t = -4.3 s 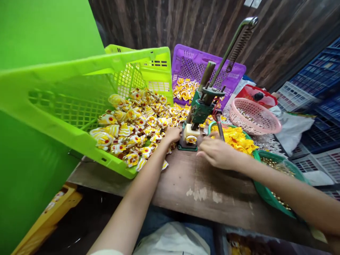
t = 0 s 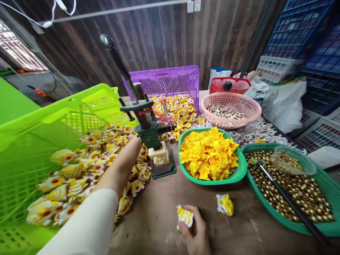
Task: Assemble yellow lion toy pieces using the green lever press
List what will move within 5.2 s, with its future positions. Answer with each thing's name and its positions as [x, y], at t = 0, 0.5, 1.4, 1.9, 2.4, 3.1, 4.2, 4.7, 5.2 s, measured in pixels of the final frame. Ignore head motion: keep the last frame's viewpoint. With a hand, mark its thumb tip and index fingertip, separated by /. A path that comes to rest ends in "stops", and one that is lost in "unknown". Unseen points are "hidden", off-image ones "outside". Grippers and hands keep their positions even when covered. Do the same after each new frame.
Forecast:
striped lion toy body: [185, 216] [186, 215] [175, 213] [179, 216] [180, 219] [182, 220] [178, 213] [177, 202] [173, 201]
yellow and white lion toy head: hidden hidden [160, 203] [160, 208] [163, 218] [165, 216] [169, 208] [171, 197] [168, 196]
right hand: [181, 222]/[182, 210] [183, 217]/[183, 208] [170, 218]/[166, 208] [162, 235]/[164, 214] [164, 234]/[165, 217] [167, 234]/[168, 218] [166, 231]/[168, 208] [221, 158]/[222, 154] [200, 210]/[199, 210]

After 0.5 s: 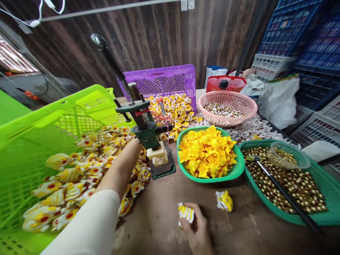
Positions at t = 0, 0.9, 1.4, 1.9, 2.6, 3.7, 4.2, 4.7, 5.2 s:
striped lion toy body: [186, 213] [175, 212] [180, 215] [180, 217] [183, 219] [178, 212] [177, 201] [173, 200] [179, 204]
yellow and white lion toy head: hidden [160, 203] [160, 208] [163, 217] [166, 216] [169, 208] [171, 196] [168, 196] [173, 196]
yellow plastic head cover: hidden hidden hidden hidden hidden hidden hidden [193, 205] [194, 216]
right hand: [183, 216]/[184, 207] [170, 217]/[166, 207] [164, 234]/[165, 213] [165, 233]/[165, 216] [168, 233]/[169, 217] [167, 231]/[169, 208] [219, 156]/[220, 152] [200, 208]/[199, 208] [199, 223]/[198, 217]

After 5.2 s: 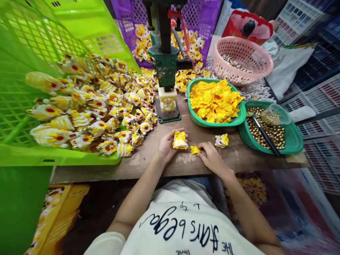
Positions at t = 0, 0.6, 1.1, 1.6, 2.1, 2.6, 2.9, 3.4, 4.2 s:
striped lion toy body: [180, 144] [189, 153] [193, 155] [198, 158] [199, 160] [199, 160] [198, 161] [198, 161] [185, 134]
yellow and white lion toy head: [180, 135] [191, 145] [195, 147] [199, 148] [201, 150] [202, 150] [200, 146] [197, 148] [183, 126]
yellow plastic head cover: [195, 149] [192, 143] [196, 145] [201, 146] [203, 149] [203, 148] [203, 150] [198, 146] hidden
left hand: [175, 131]/[184, 130] [191, 136]/[195, 137] [198, 137]/[200, 137] [200, 140]/[202, 136] [200, 140]/[201, 134] [200, 140]/[201, 134] [206, 146]/[204, 134] [205, 150]/[206, 136] [177, 126]/[180, 122]
right hand: [199, 153]/[198, 150] [193, 148]/[194, 142] [197, 150]/[198, 143] [203, 151]/[203, 146] [204, 152]/[204, 148] [204, 152]/[205, 147] [204, 152]/[205, 149] [202, 152]/[200, 152] [190, 128]/[184, 129]

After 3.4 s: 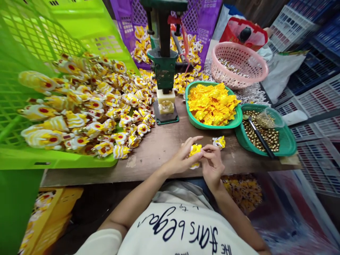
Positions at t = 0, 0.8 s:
striped lion toy body: [195, 164] [183, 137]
yellow and white lion toy head: [195, 151] [181, 128]
left hand: [203, 153]/[204, 139] [175, 128]/[178, 124]
right hand: [200, 154]/[198, 155] [188, 130]/[182, 131]

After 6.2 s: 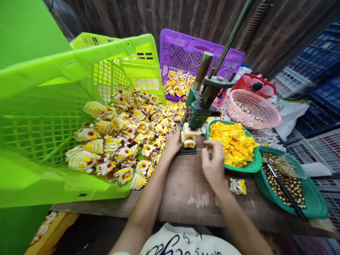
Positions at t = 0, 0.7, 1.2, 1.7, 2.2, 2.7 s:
striped lion toy body: [190, 143] [197, 156] [211, 179] [265, 201] [254, 200] [260, 192]
yellow and white lion toy head: hidden [193, 147] [214, 168] [281, 208] [252, 191] [262, 188]
yellow plastic head cover: hidden [193, 145] [216, 164] [286, 209] [255, 191] [269, 188]
left hand: [177, 141]/[180, 127] [178, 140]/[179, 126] [173, 135]/[174, 121] [157, 139]/[157, 131] [169, 140]/[170, 141] [169, 132]/[169, 136]
right hand: [215, 141]/[213, 139] [193, 157]/[198, 151] [220, 180]/[211, 169] [259, 204]/[281, 205] [243, 193]/[257, 188] [255, 204]/[267, 202]

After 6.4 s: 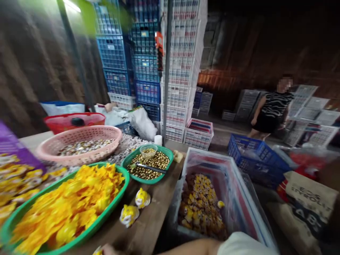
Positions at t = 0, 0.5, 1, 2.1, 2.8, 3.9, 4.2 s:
striped lion toy body: hidden [137, 242] outside outside outside outside outside

